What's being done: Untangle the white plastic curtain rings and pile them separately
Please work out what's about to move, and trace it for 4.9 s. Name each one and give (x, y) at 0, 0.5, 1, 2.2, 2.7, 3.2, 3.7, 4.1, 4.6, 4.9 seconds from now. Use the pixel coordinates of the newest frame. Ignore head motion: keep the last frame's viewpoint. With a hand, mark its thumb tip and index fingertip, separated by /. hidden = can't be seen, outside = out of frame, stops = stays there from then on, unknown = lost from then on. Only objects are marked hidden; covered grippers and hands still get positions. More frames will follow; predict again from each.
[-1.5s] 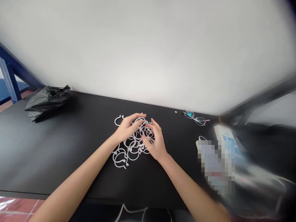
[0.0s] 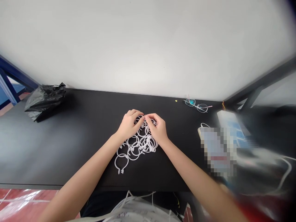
pile of white curtain rings: (138, 139) (139, 142) (141, 145) (140, 140) stops
white plastic curtain ring: hidden hidden hidden (146, 118) (146, 116) (147, 115) (143, 100) (142, 100) stops
left hand: (143, 117)/(145, 116) (141, 112)/(144, 115) (147, 127)/(153, 127) (133, 127)/(130, 126) (129, 116)/(132, 114) (143, 117)/(145, 111) (140, 98)/(141, 97) (143, 103)/(143, 100) (143, 105)/(143, 100) (143, 106)/(144, 102)
right hand: (147, 117)/(145, 118) (149, 115)/(146, 117) (147, 119)/(147, 117) (148, 116)/(151, 113) (148, 114)/(151, 114) (151, 113)/(153, 111) (145, 99)/(147, 97) (144, 98)/(147, 98) (145, 98)/(144, 99) (143, 97)/(143, 99)

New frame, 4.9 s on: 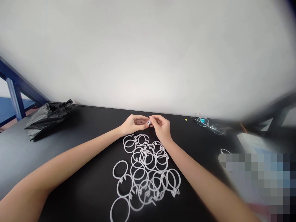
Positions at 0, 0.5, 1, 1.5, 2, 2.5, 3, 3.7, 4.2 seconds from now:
white plastic curtain ring: (148, 122) (148, 123) (148, 123) (149, 120) (131, 119) (113, 133) (112, 134) (112, 137) (112, 137)
white plastic curtain ring: (120, 210) (120, 210) (120, 210) (120, 210) (120, 210) (120, 210) (120, 210) (120, 210) (122, 193)
left hand: (149, 127)/(151, 121) (148, 127)/(151, 121) (148, 128)/(150, 123) (148, 122)/(149, 119) (133, 123)/(133, 118) (117, 135)/(118, 130) (125, 145)/(128, 141) (122, 198)/(140, 152) (128, 185)/(143, 156)

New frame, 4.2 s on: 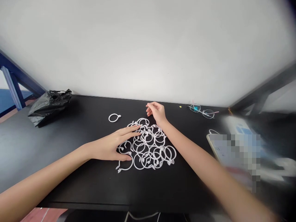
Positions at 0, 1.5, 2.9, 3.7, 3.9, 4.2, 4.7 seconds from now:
white plastic curtain ring: hidden hidden (129, 122) (126, 125) (127, 125) (128, 122) (123, 120)
white plastic curtain ring: (125, 162) (117, 145) stops
right hand: (148, 103)/(147, 107) (147, 103)/(146, 107) (150, 101)/(148, 106) (128, 125)/(130, 122) (130, 123)/(131, 121) (132, 120)/(134, 119) (129, 122)/(129, 119)

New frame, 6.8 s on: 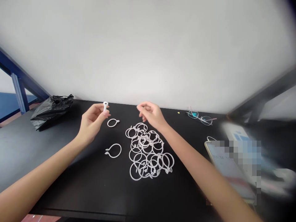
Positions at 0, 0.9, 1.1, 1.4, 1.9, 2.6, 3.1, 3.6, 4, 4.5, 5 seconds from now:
white plastic curtain ring: (105, 109) (108, 128) (109, 128) (110, 128) (110, 128) (110, 128) (110, 128) (110, 128) (110, 128) (110, 128) hidden
white plastic curtain ring: (114, 150) (114, 150) (114, 150) (116, 151) (115, 137) (119, 133) (119, 133) (114, 135) (113, 140) (109, 142) (114, 124)
left hand: (110, 113)/(110, 111) (116, 130)/(115, 126) (117, 143)/(119, 140) (115, 146)/(116, 149) (124, 133)/(121, 136) (124, 133)/(123, 135) (122, 136)/(126, 133) (112, 134)/(119, 138) (109, 136)/(116, 144) (111, 135)/(114, 146) (119, 124)/(115, 122)
right hand: (136, 109)/(137, 110) (145, 114)/(145, 117) (145, 114)/(145, 117) (145, 114)/(145, 117) (125, 122)/(128, 123) (118, 134)/(119, 138) (119, 128)/(125, 133) (117, 130)/(123, 142) (116, 132)/(112, 146) (117, 133)/(121, 147) (127, 123)/(131, 125)

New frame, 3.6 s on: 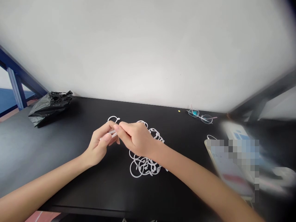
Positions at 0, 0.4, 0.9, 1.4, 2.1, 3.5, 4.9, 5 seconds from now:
white plastic curtain ring: (113, 133) (112, 137) (108, 140) (112, 121) (114, 124) stops
white plastic curtain ring: hidden hidden hidden (131, 131) (133, 132) (138, 136) (115, 127) (116, 125)
left hand: (111, 132)/(118, 135) (107, 133)/(115, 142) (110, 133)/(113, 143) (118, 122)/(115, 120) (122, 127)/(120, 120) (124, 134)/(121, 127) (119, 129)/(118, 125) (120, 128)/(120, 118)
right hand: (116, 128)/(122, 140) (115, 130)/(111, 144) (115, 131)/(120, 145) (126, 120)/(130, 123) (137, 132)/(133, 129) (143, 133)/(135, 130) (123, 128)/(121, 129) (123, 126)/(121, 128)

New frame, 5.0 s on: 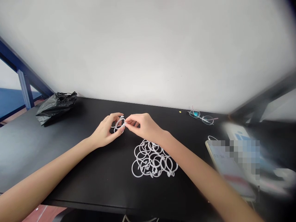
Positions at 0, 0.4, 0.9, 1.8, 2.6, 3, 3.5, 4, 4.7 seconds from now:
white plastic curtain ring: (120, 124) (122, 126) (122, 125) (119, 126) (116, 127) stops
white plastic curtain ring: hidden hidden hidden (147, 130) (153, 127) (137, 138) (132, 135) (127, 141) (127, 140)
left hand: (123, 127)/(124, 118) (126, 130)/(124, 126) (126, 128)/(124, 122) (123, 126)/(125, 121) (132, 138)/(135, 129) (133, 147)/(135, 141) (130, 142)/(128, 141) (129, 148)/(131, 135) (130, 145)/(131, 136)
right hand: (127, 125)/(125, 127) (128, 124)/(126, 127) (128, 126)/(125, 123) (148, 128)/(143, 127) (150, 125)/(152, 127) (140, 133)/(138, 135) (140, 139)/(137, 137) (136, 144)/(133, 144) (138, 142)/(132, 142)

